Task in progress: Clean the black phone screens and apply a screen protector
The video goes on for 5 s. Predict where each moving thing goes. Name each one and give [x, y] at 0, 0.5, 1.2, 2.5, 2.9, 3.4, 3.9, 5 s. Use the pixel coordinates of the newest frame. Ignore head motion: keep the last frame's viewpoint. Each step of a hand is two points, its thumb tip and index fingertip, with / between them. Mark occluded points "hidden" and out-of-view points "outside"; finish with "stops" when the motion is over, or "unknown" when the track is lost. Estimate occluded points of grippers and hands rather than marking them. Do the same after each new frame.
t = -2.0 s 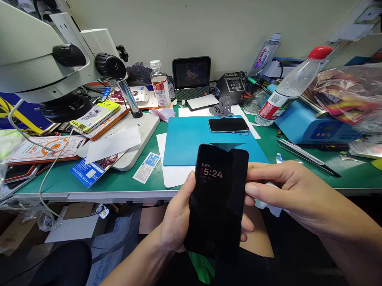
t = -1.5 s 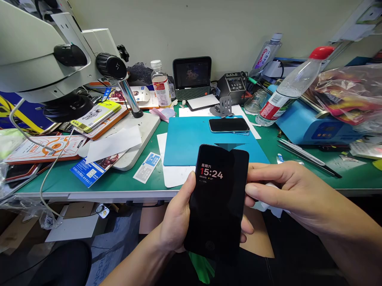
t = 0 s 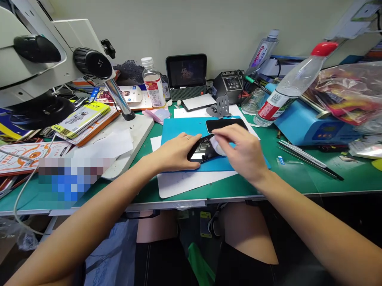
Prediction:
black phone with clock display: [202, 151] [196, 151] [191, 154] [205, 162] [205, 167] [202, 167] [202, 172] [202, 180]
white cleaning cloth: [219, 145] [207, 149] [206, 141] [233, 145] stops
left hand: [200, 165]/[204, 138] [194, 172]/[197, 137] [177, 137]/[186, 137] [216, 157]/[213, 144] [215, 158]/[214, 144] [215, 157]/[213, 143] [215, 158]/[215, 143] [215, 157]/[217, 140]
right hand: [219, 134]/[211, 131] [201, 172]/[206, 147] [192, 161]/[203, 142] [232, 136]/[224, 137] [232, 148]/[221, 133] [230, 155]/[218, 135] [229, 156]/[218, 136] [233, 147]/[228, 143]

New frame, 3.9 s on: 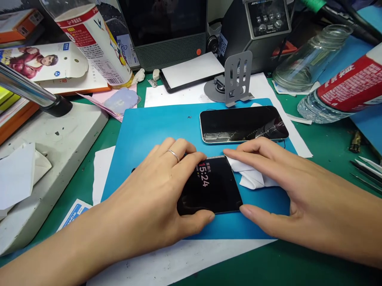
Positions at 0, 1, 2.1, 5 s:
black phone with clock display: [195, 188] [197, 187] [196, 194] [182, 197]
left hand: [207, 204]/[210, 166] [207, 203]/[216, 161] [207, 213]/[212, 171] unknown
right hand: [240, 200]/[218, 153] [251, 181]/[239, 168] [244, 204]/[222, 163] unknown

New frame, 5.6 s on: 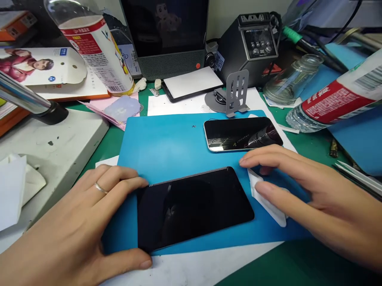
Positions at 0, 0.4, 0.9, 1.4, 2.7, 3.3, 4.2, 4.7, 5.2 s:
black phone with clock display: [192, 209] [192, 209] [230, 201] [230, 204] [229, 206] stops
right hand: [254, 185]/[237, 160] [239, 174]/[230, 166] [235, 183]/[225, 169] [229, 165]/[225, 166] [221, 160]/[228, 166] [225, 158]/[229, 166] [227, 159]/[228, 167] [228, 156]/[226, 165] [228, 157]/[226, 168]

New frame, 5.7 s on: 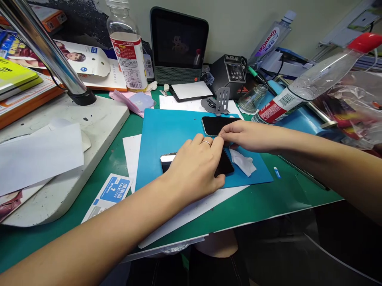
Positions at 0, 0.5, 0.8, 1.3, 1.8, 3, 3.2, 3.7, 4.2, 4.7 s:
black phone with clock display: [223, 164] [225, 164] [225, 164] [225, 164] [225, 164] [198, 167] stops
white cleaning cloth: [242, 162] [242, 162] [242, 162] [242, 162] [242, 162] [242, 162] [242, 162] [242, 162] [244, 161] [258, 151]
clear black-edged screen protector: hidden hidden hidden hidden hidden [222, 158] [233, 158] [168, 118] [149, 139] [140, 140]
left hand: [220, 170]/[217, 151] [220, 169]/[219, 151] [220, 169]/[219, 152] [220, 168]/[220, 152] [220, 168]/[220, 152] [226, 171]/[222, 151] [240, 168]/[232, 141] unknown
right hand: [222, 138]/[221, 147] [220, 138]/[222, 147] [220, 138]/[222, 146] [219, 138]/[223, 146] [219, 138]/[221, 145] [267, 147]/[259, 148] [288, 154]/[273, 153] [269, 166]/[258, 157] [247, 159]/[251, 163] [280, 140]/[272, 143]

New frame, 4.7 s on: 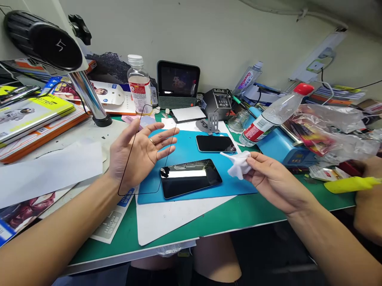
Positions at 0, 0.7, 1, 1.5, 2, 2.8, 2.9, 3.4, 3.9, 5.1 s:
white cleaning cloth: [238, 164] [236, 175] [224, 170] [238, 178] [238, 179] [215, 167] [216, 166] [214, 163] [197, 187] [178, 167]
clear black-edged screen protector: [146, 155] [143, 148] [146, 149] [145, 148] [144, 149] [146, 148] [148, 147] [147, 147] [146, 145] [141, 140]
left hand: [142, 115]/[165, 123] [137, 112]/[160, 120] [140, 114]/[162, 121] [139, 112]/[160, 120] [141, 113]/[160, 121] [141, 112]/[161, 120] [141, 111]/[161, 120] [142, 112]/[161, 120] [139, 109]/[160, 118] [129, 103]/[151, 113]
right hand: [247, 156]/[244, 158] [238, 173]/[239, 167] [227, 171]/[224, 165] [244, 171]/[237, 168] [234, 175]/[232, 175] [213, 165]/[210, 169] [213, 165]/[210, 169] [215, 166]/[210, 168] [198, 191]/[197, 195] [177, 166]/[177, 172]

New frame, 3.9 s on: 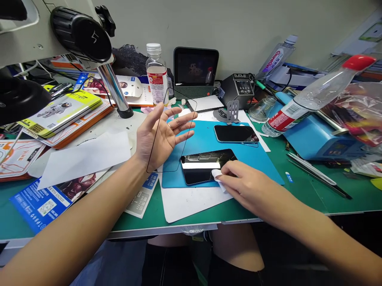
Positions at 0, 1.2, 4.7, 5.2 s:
white cleaning cloth: [218, 177] [198, 156] [253, 149] [253, 149]
clear black-edged screen protector: [171, 133] [166, 128] [177, 128] [238, 147]
left hand: [165, 97]/[182, 107] [156, 91]/[175, 102] [164, 89]/[187, 103] [242, 170]/[246, 130]
right hand: [221, 180]/[219, 184] [198, 156]/[197, 162] unknown

